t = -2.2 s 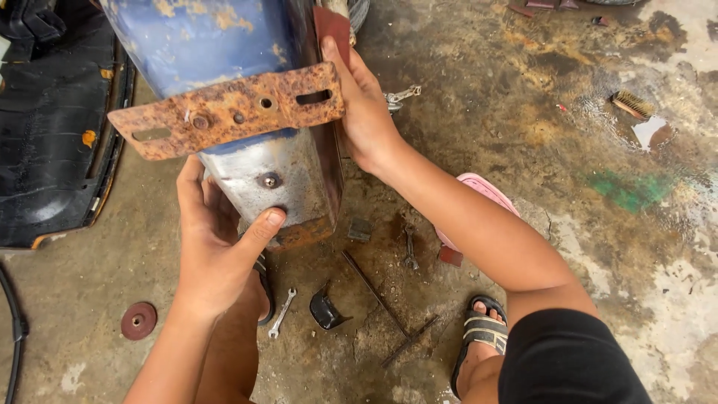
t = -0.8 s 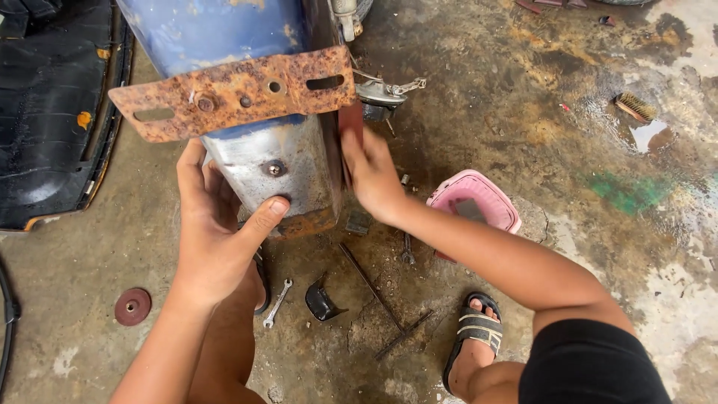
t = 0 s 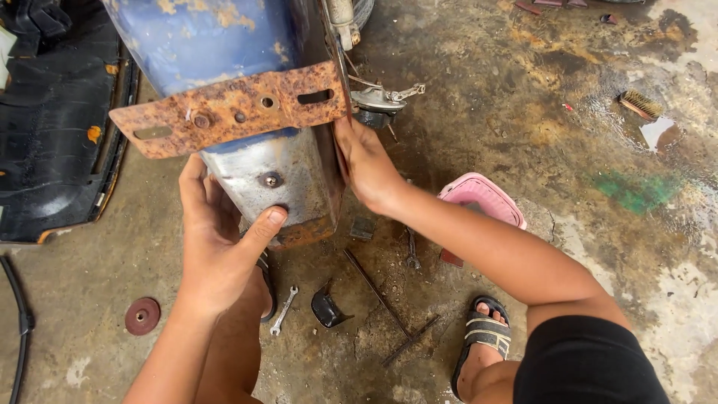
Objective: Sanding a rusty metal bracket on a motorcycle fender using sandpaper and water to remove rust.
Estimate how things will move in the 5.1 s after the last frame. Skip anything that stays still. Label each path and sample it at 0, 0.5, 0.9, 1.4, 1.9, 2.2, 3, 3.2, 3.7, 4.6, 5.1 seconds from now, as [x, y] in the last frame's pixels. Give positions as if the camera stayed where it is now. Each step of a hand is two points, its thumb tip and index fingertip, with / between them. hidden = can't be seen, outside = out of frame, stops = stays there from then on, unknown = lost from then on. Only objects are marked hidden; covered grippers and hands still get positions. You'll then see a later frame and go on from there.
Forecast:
folded red-brown sandpaper sheet: [341, 140] [344, 127] [345, 5] [354, 102] [355, 127] [347, 43] [357, 137] [358, 119] [371, 124] [359, 29] [365, 56]
right hand: [341, 115]/[318, 112] [339, 128]/[309, 139] [329, 10]/[300, 40] [342, 115]/[324, 115] [348, 133]/[334, 133] [337, 70]/[315, 76] [348, 151]/[347, 166] [348, 126]/[341, 131] [356, 123]/[350, 118] [342, 45]/[334, 41] [349, 80]/[334, 74]

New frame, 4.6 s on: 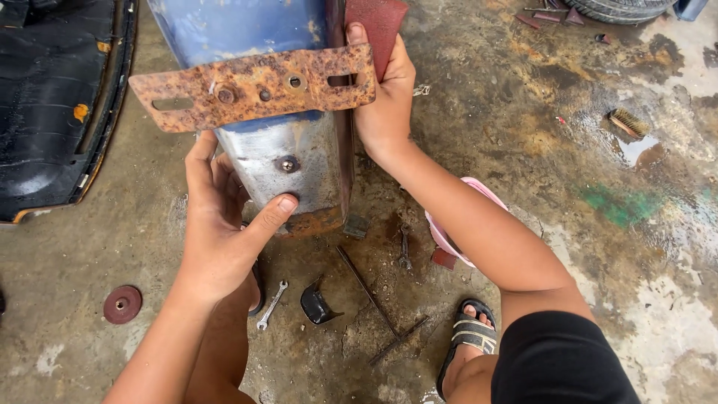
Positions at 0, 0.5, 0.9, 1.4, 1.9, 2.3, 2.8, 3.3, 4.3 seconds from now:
folded red-brown sandpaper sheet: [376, 27] [379, 55] [373, 130] [376, 49] [375, 48] [377, 113] [376, 33] [371, 157] [370, 113]
right hand: [359, 42]/[349, 38] [360, 79]/[346, 71] [358, 129]/[353, 140] [355, 66]/[344, 68] [358, 67]/[347, 55] [357, 112]/[354, 131] [355, 50]/[346, 62] [358, 162]/[357, 179] [354, 121]/[353, 143]

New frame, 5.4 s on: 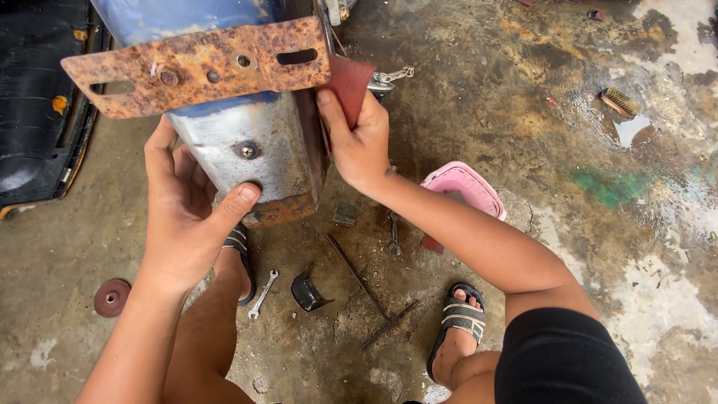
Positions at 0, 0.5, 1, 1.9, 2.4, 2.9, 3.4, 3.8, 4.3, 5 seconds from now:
folded red-brown sandpaper sheet: [348, 85] [347, 106] [347, 128] [350, 146] [349, 151] [347, 148] [345, 149] [343, 118] [343, 152] [371, 95]
right hand: [326, 97]/[328, 115] [329, 114]/[324, 117] [331, 130]/[325, 131] [337, 152]/[336, 167] [336, 155]/[333, 165] [333, 154]/[327, 146] [329, 152]/[321, 139] [328, 127]/[327, 138] [332, 160]/[328, 169] [361, 103]/[351, 123]

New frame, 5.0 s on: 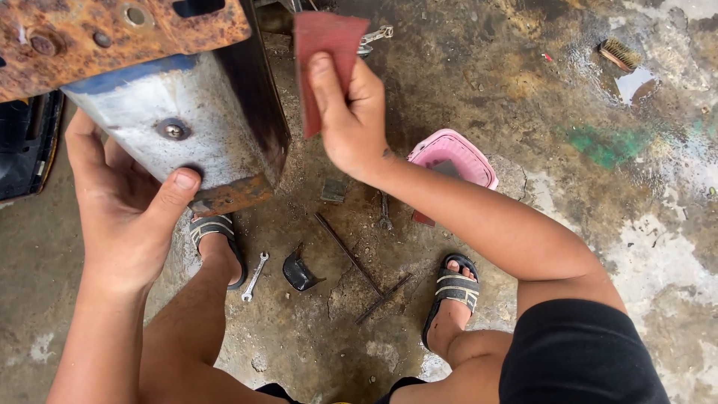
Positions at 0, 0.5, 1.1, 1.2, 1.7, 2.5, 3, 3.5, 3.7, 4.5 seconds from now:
folded red-brown sandpaper sheet: [328, 56] [292, 84] [282, 146] [280, 149] [291, 159] [290, 138] [289, 136] [291, 133] [292, 132] [285, 151]
right hand: [317, 67]/[309, 91] [289, 102]/[290, 134] [290, 119]/[272, 138] [286, 125]/[280, 165] [300, 128]/[276, 144] [297, 123]/[298, 116] [298, 119]/[265, 134] [294, 126]/[269, 167] [294, 121]/[272, 161] [293, 119]/[257, 160]

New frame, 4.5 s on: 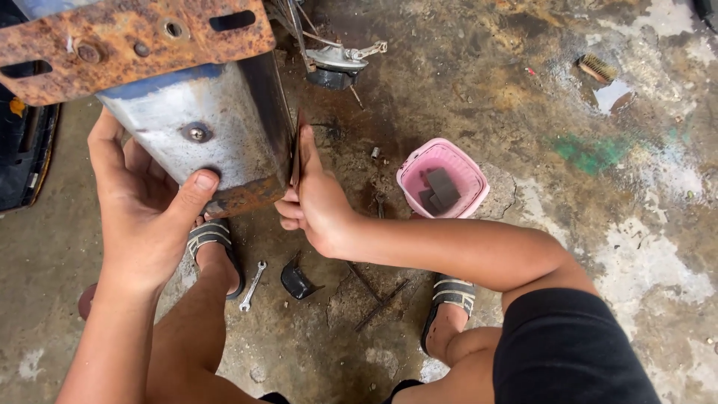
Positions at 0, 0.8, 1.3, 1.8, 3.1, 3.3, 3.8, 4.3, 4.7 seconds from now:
folded red-brown sandpaper sheet: [296, 151] [296, 143] [300, 134] [355, 66] [313, 127] [299, 14] outside [287, 81] [280, 161]
left hand: [209, 175]/[131, 97] [211, 176]/[134, 97] [213, 175]/[131, 93] [212, 173]/[135, 92] [212, 171]/[137, 89] [217, 169]/[138, 90] [219, 168]/[124, 91] [221, 175]/[122, 92] [226, 175]/[128, 91]
right hand: [305, 121]/[269, 160] [304, 132]/[269, 133] [305, 122]/[272, 130] [368, 57]/[362, 53] [300, 128]/[301, 143] [285, 39]/[282, 58] [280, 36]/[294, 60] [286, 93]/[271, 51] [247, 210]/[261, 59]

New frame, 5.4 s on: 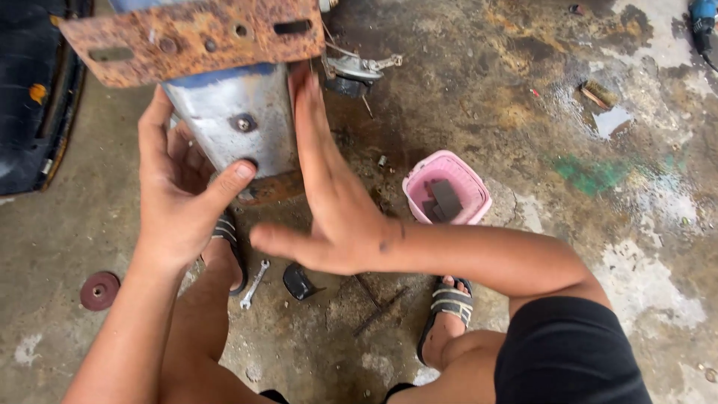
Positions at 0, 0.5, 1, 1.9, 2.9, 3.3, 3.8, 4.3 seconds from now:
folded red-brown sandpaper sheet: [297, 76] hidden hidden [282, 73] [296, 74] hidden hidden hidden
right hand: [251, 213]/[305, 79] [245, 174]/[299, 60] [234, 170]/[283, 48] [237, 226]/[292, 80] [240, 222]/[300, 79] [236, 205]/[299, 65] [239, 209]/[300, 68] [233, 208]/[294, 71]

